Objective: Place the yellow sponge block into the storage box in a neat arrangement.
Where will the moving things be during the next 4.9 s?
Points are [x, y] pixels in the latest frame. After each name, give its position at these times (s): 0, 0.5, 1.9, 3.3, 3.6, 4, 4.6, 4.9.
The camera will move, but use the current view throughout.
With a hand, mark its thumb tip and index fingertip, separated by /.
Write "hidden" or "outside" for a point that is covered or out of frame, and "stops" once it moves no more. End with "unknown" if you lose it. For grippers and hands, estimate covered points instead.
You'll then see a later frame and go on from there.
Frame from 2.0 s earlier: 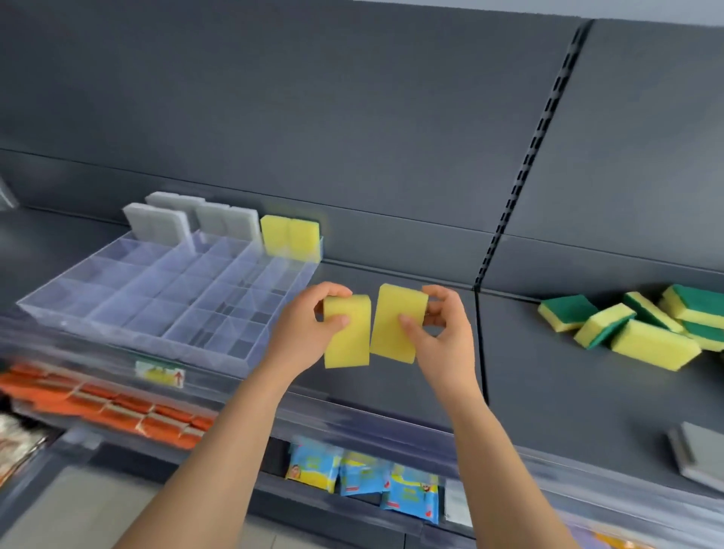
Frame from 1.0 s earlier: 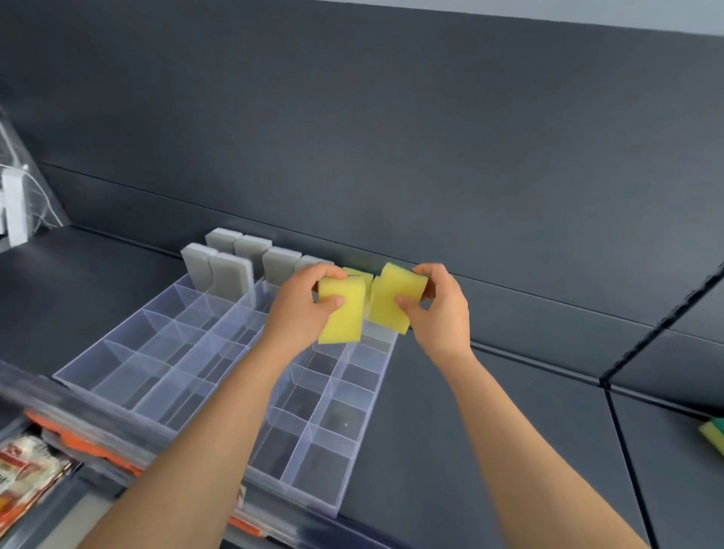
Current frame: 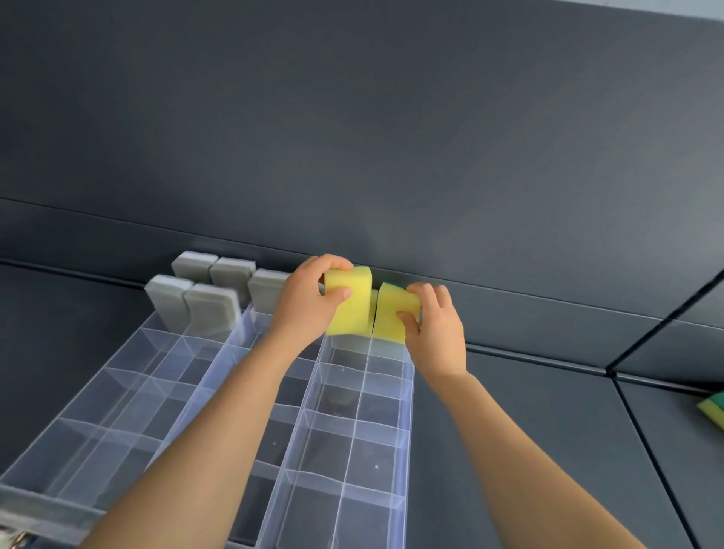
yellow sponge with green pad: [348, 301] [354, 300] [362, 321] hidden hidden hidden [350, 320] [350, 320]
yellow sponge with green pad: [396, 314] [393, 333] [391, 331] [398, 330] stops
left hand: [346, 290]/[354, 269] [351, 289]/[361, 270] [343, 301]/[361, 292] [275, 293]/[289, 281] [274, 293]/[286, 281] [275, 295]/[287, 279] [319, 304]/[324, 287] [403, 344]/[416, 322]
right hand: [408, 312]/[409, 290] [402, 330]/[405, 314] [403, 322]/[403, 320] [331, 305]/[323, 293] [323, 294]/[323, 290] [321, 291]/[323, 288] [367, 317]/[377, 285] [454, 372]/[468, 339]

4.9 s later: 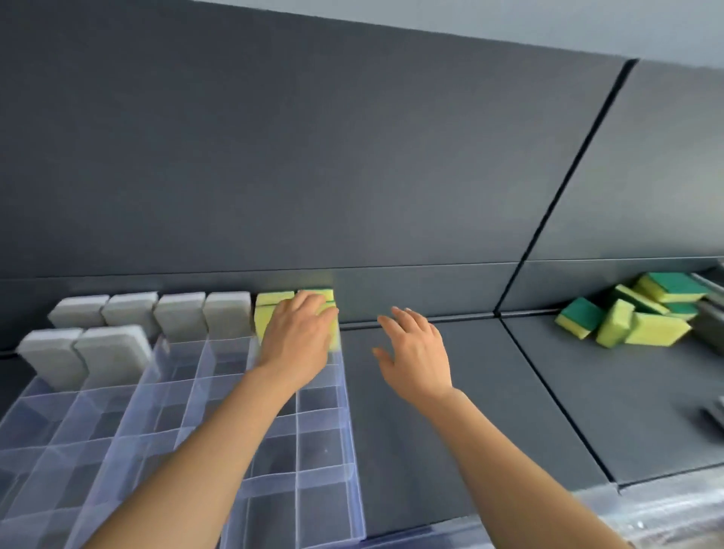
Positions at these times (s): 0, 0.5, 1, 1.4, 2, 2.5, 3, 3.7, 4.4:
gray sponge block: [716, 412] [716, 412] [716, 412] [695, 386] [691, 370] [681, 359] [669, 360] [550, 492] [304, 502]
gray sponge block: hidden [722, 328] [722, 328] [722, 328] [722, 328] outside outside [594, 431] [357, 425]
left hand: [326, 333]/[333, 311] [514, 388]/[516, 365] [671, 407]/[671, 388] [694, 380]/[700, 356] outside/[694, 347] [715, 353]/[692, 329] [692, 348]/[672, 317] [567, 475]/[542, 447] [301, 483]/[272, 457]
right hand: [376, 346]/[381, 314] [588, 423]/[590, 395] outside outside outside outside outside [609, 423]/[594, 383] [364, 417]/[356, 373]

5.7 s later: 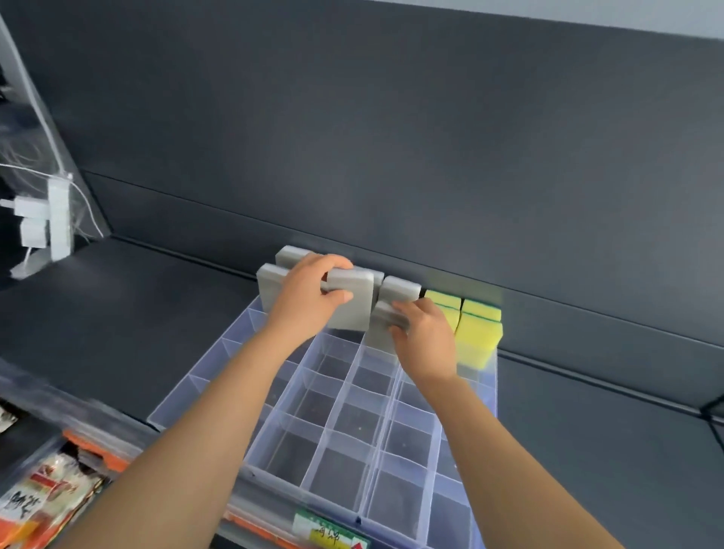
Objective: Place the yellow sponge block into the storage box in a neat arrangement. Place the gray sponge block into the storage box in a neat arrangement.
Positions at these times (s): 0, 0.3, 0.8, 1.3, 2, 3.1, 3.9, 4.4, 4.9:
gray sponge block: [350, 299] [351, 296] [353, 309] stops
left hand: [346, 291]/[351, 267] [349, 283]/[356, 264] [350, 293]/[355, 276] [347, 302]/[357, 289] [385, 313]/[391, 291] outside outside outside outside
right hand: [396, 325]/[394, 303] [399, 321]/[397, 298] [396, 319]/[395, 298] [397, 320]/[394, 304] [426, 340]/[440, 314] outside outside outside outside

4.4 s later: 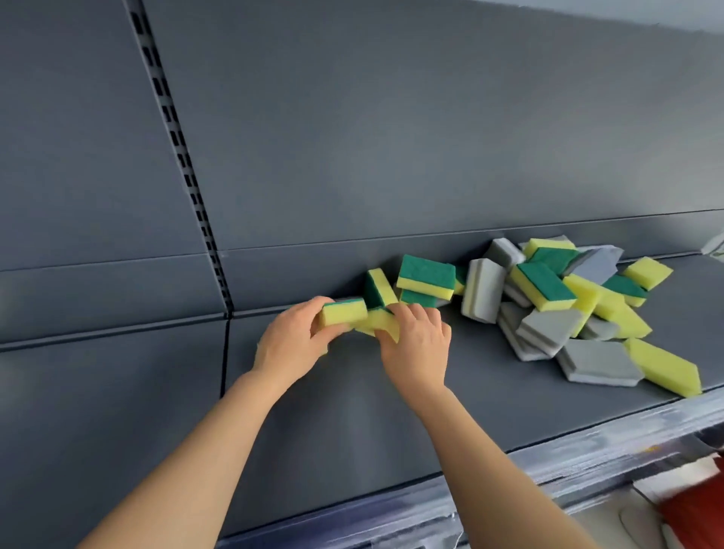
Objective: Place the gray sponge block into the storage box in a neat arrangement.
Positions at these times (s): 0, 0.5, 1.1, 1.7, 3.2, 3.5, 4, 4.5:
yellow sponge with green pad: [339, 317] [257, 365] outside outside outside outside outside outside
yellow sponge with green pad: [380, 324] [324, 354] [29, 441] outside outside outside outside outside
left hand: [343, 323]/[337, 306] [248, 350]/[230, 331] outside outside outside outside outside outside
right hand: [380, 327]/[388, 305] [323, 345]/[333, 305] [35, 423]/[48, 373] outside outside outside outside outside

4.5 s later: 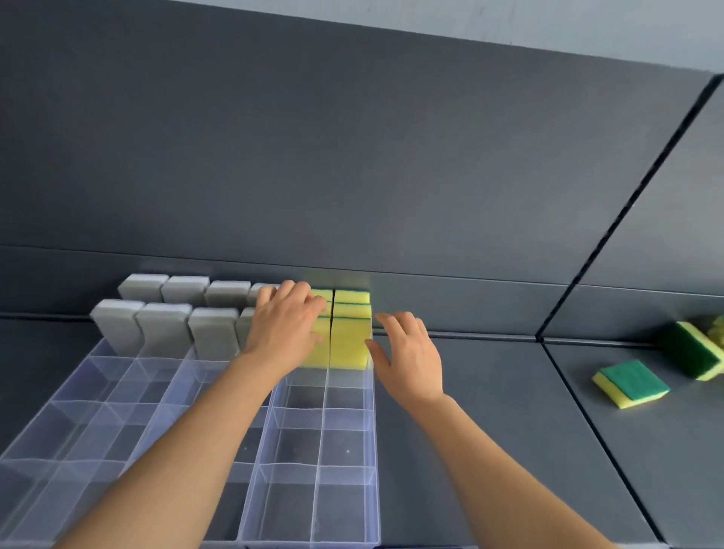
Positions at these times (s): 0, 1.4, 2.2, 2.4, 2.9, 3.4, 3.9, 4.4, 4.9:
yellow sponge with green pad: [630, 384] [630, 384] [635, 354] [647, 351] [658, 427] [539, 473] [381, 442] [310, 354] [296, 331]
yellow sponge with green pad: [691, 350] [691, 350] [698, 347] [683, 363] [693, 387] [561, 421] [422, 392] [359, 328] [348, 336]
left hand: [323, 337]/[321, 311] [648, 407]/[648, 375] [655, 360]/[635, 342] [664, 358]/[644, 332] [669, 413]/[659, 379] [547, 450]/[527, 415] [389, 425]/[364, 393] [309, 348]/[299, 321] [298, 325]/[295, 291]
right hand: [370, 339]/[379, 317] outside [723, 378]/[696, 353] [717, 372]/[706, 351] outside [600, 425]/[605, 393] [441, 397]/[451, 363] [372, 330]/[376, 301] [353, 334]/[352, 308]

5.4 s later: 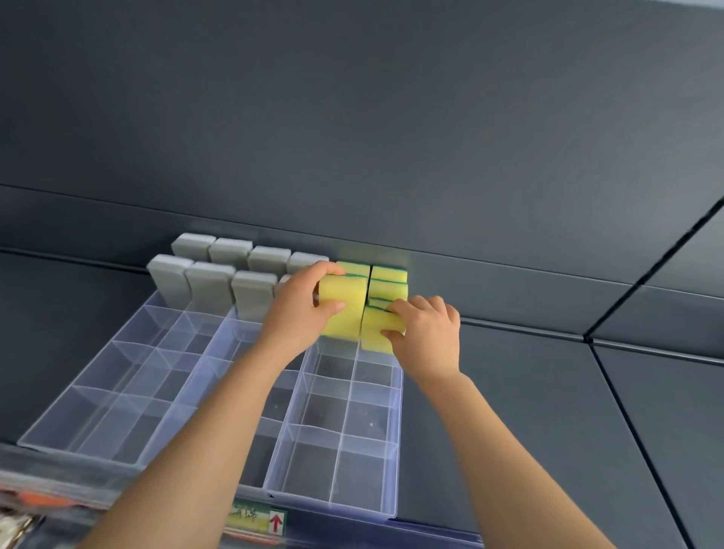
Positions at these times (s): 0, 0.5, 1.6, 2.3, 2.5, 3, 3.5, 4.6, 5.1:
yellow sponge with green pad: [342, 307] [347, 314] [347, 330] [338, 328] stops
left hand: [340, 303]/[345, 274] [340, 307]/[348, 282] [329, 337]/[336, 321] [448, 352]/[456, 325] [514, 391]/[526, 361] outside outside outside outside
right hand: [385, 326]/[390, 306] [384, 319]/[402, 306] [386, 330]/[394, 320] [495, 384]/[515, 352] [581, 439]/[607, 408] outside outside outside outside

